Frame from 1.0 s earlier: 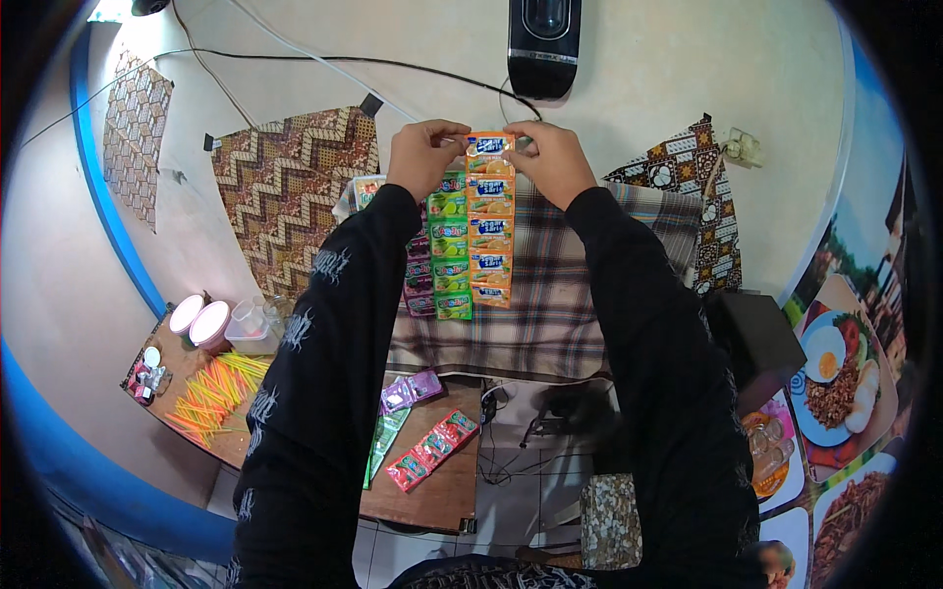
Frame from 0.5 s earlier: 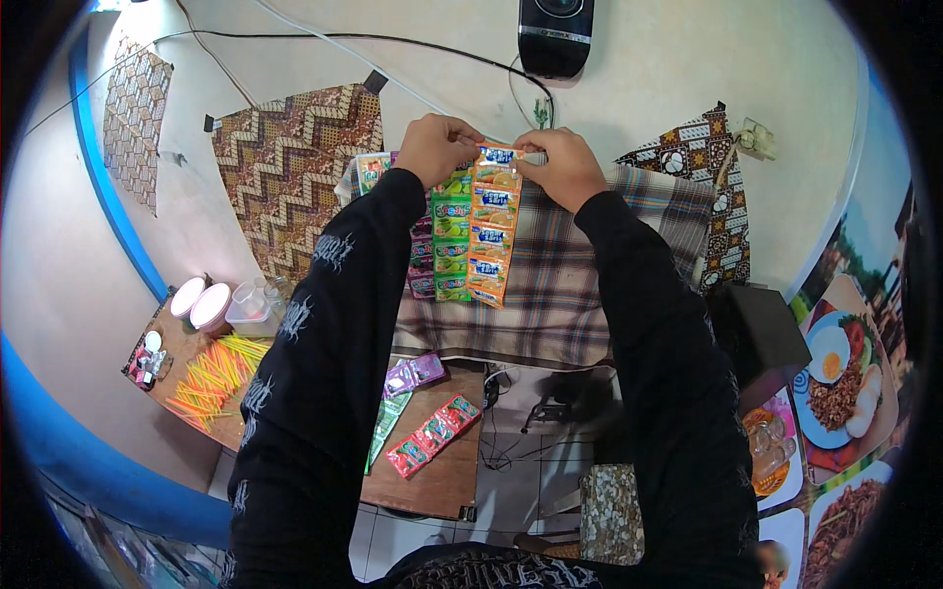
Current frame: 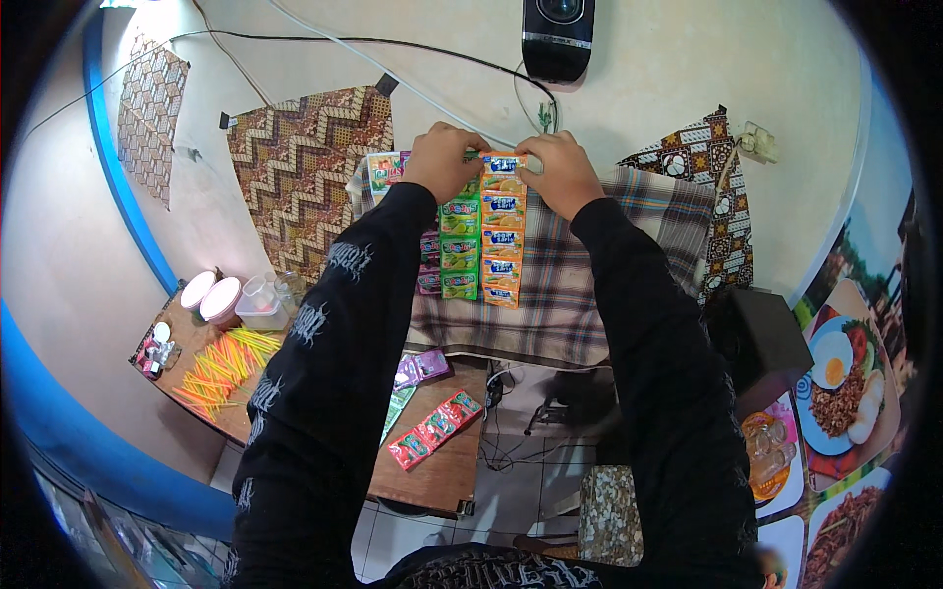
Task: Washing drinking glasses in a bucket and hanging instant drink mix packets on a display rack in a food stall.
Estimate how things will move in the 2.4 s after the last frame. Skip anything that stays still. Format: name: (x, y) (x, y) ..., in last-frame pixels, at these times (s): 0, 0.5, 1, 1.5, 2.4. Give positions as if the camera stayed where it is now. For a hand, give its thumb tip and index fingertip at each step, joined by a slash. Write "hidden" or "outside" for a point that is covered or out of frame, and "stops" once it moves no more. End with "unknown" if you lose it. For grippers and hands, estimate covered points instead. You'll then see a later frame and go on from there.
left hand: (480, 166)/(479, 149) (489, 177)/(486, 147) (492, 165)/(490, 150) (488, 149)/(490, 147) (490, 172)/(493, 152)

